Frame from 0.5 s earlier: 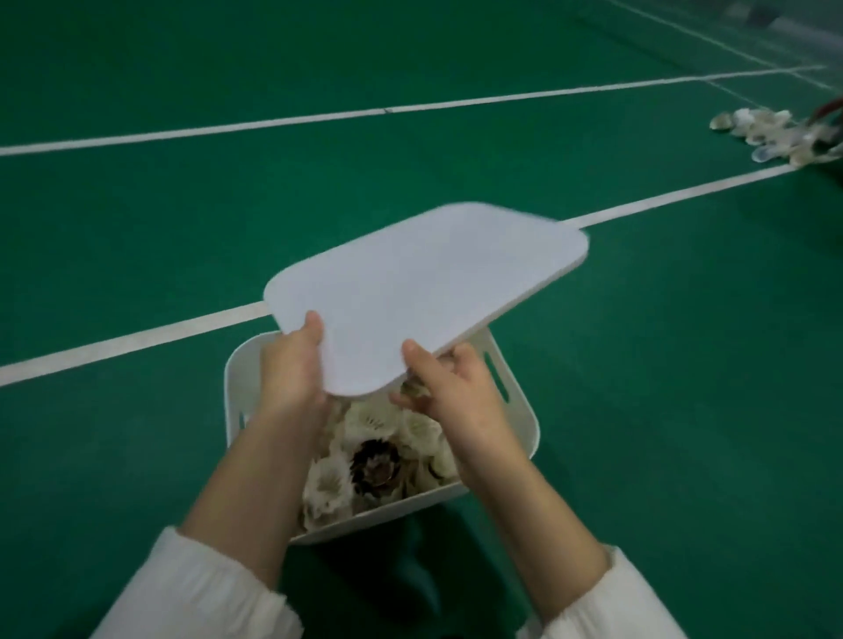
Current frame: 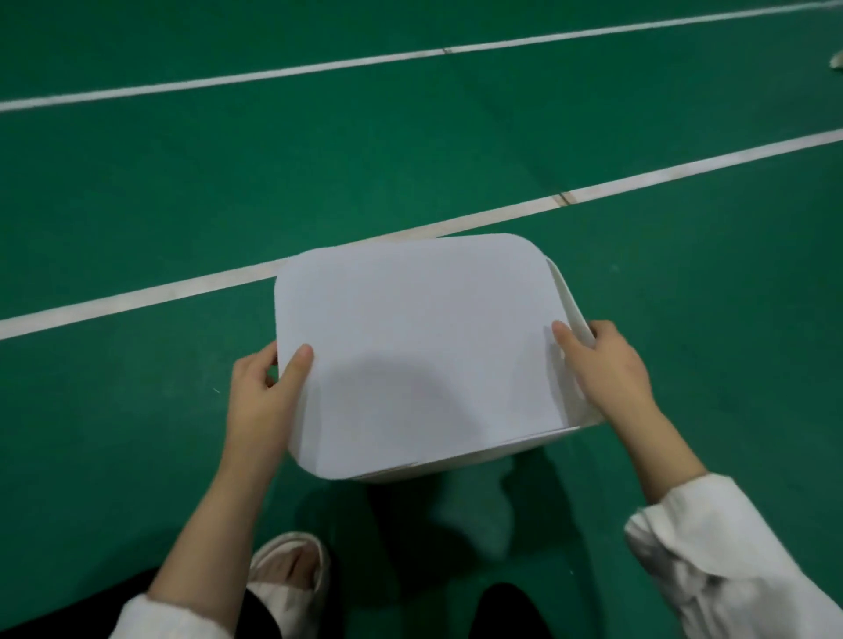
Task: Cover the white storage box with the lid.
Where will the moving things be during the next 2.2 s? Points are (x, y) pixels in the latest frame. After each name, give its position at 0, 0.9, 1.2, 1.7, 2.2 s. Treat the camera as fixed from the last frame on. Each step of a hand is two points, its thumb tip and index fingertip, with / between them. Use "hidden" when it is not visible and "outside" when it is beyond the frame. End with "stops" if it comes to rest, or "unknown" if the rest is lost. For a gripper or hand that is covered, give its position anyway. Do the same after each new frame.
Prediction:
white rectangular plastic lid: (421, 350) (443, 354) (440, 359) (448, 361) (452, 364)
left hand: (306, 341)/(311, 344) (302, 359)/(328, 376) (303, 363)/(325, 376) (315, 270)/(326, 280) (350, 292)/(346, 273)
right hand: (558, 325)/(581, 333) (580, 325)/(577, 325) (573, 330)/(572, 331) (482, 272)/(500, 243) (482, 280)/(500, 250)

